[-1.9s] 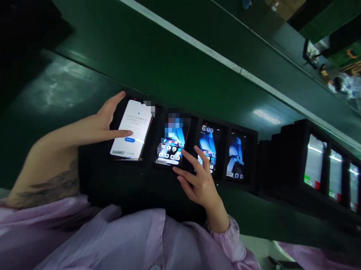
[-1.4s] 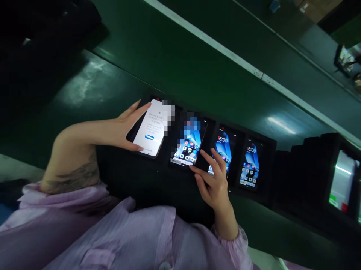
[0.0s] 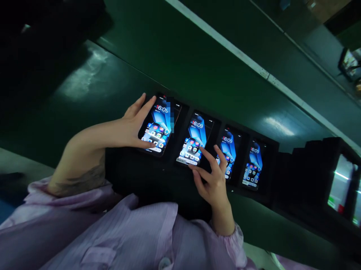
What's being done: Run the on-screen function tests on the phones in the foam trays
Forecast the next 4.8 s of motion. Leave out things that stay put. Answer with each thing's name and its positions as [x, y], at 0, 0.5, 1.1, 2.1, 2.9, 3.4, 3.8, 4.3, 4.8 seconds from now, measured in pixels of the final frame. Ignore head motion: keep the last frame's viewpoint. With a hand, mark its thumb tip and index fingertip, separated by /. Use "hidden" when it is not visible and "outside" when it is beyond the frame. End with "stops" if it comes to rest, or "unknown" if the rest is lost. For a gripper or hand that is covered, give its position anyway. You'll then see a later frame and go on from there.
black foam tray with four phones: [209, 146] [209, 146] [209, 146] [209, 146] [209, 146] [208, 147] [194, 144] [198, 145] [198, 145]
left hand: [156, 146]/[148, 96] [154, 150]/[146, 98] [161, 127]/[135, 83] [161, 130]/[143, 86] [158, 121]/[137, 82] [156, 114]/[139, 86] unknown
right hand: [196, 167]/[188, 166] [201, 163]/[197, 154] [193, 158]/[192, 147] [200, 156]/[196, 148] [188, 159]/[194, 145] [246, 173]/[231, 166] [247, 185]/[233, 182] [249, 183]/[237, 180] [265, 188]/[248, 176]

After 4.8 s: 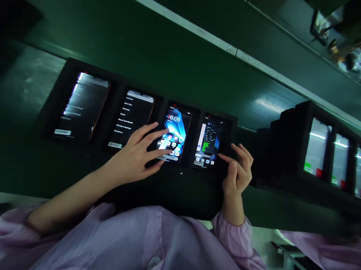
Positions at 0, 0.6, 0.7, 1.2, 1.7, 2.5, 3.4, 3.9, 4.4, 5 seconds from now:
black foam tray with four phones: [151, 127] [151, 127] [151, 127] [151, 127] [151, 127] [151, 127] [151, 127] [164, 131] [175, 134] [191, 137]
left hand: [158, 157]/[169, 152] [156, 159]/[164, 162] [157, 158]/[165, 160] [160, 154]/[169, 144] [168, 148]/[171, 136] [168, 147]/[169, 128] unknown
right hand: [232, 161]/[217, 153] [216, 156]/[208, 148] [218, 157]/[210, 149] [211, 156]/[207, 147] [210, 155]/[209, 146] [207, 156]/[209, 144] [225, 135]/[218, 129] [222, 135]/[215, 129] [202, 135]/[199, 128] [179, 128]/[177, 117]

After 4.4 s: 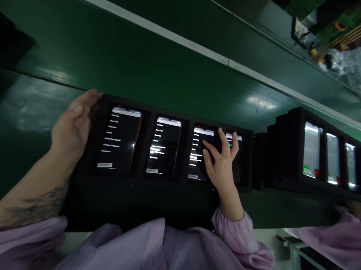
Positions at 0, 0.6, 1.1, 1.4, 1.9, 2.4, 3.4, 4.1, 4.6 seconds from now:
black foam tray with four phones: [178, 150] [194, 150] stops
left hand: [85, 106]/[98, 88] [127, 118]/[118, 96] [127, 130]/[116, 98] [124, 152]/[123, 108] [120, 162]/[123, 113] [120, 134]/[115, 99] [115, 131]/[115, 100] [113, 117]/[118, 105] [111, 117]/[117, 106]
right hand: [205, 149]/[201, 141] [183, 146]/[180, 135] [190, 170]/[180, 169] [179, 173]/[170, 173] [182, 171]/[173, 171] [186, 166]/[176, 165] [189, 140]/[184, 135] [180, 131]/[176, 122] [169, 133]/[168, 122]

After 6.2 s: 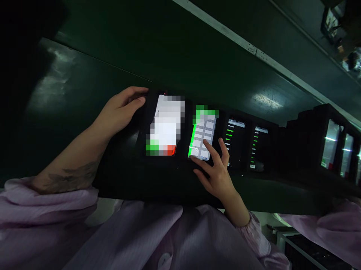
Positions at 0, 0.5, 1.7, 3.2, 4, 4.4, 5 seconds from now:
right hand: [195, 166]/[189, 157] [212, 166]/[204, 160] [214, 131]/[213, 122] [204, 164]/[198, 155] [212, 158]/[205, 152] [193, 158]/[188, 148] [212, 150]/[208, 142]

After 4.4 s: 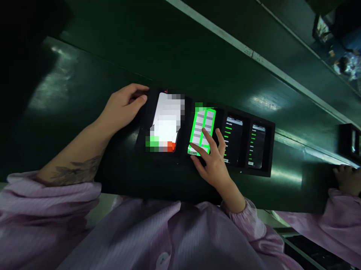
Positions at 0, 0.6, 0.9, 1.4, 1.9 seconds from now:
right hand: [193, 154]/[188, 145] [212, 146]/[207, 139] [209, 143]/[206, 135] [194, 132]/[191, 125] [216, 129]/[212, 126]

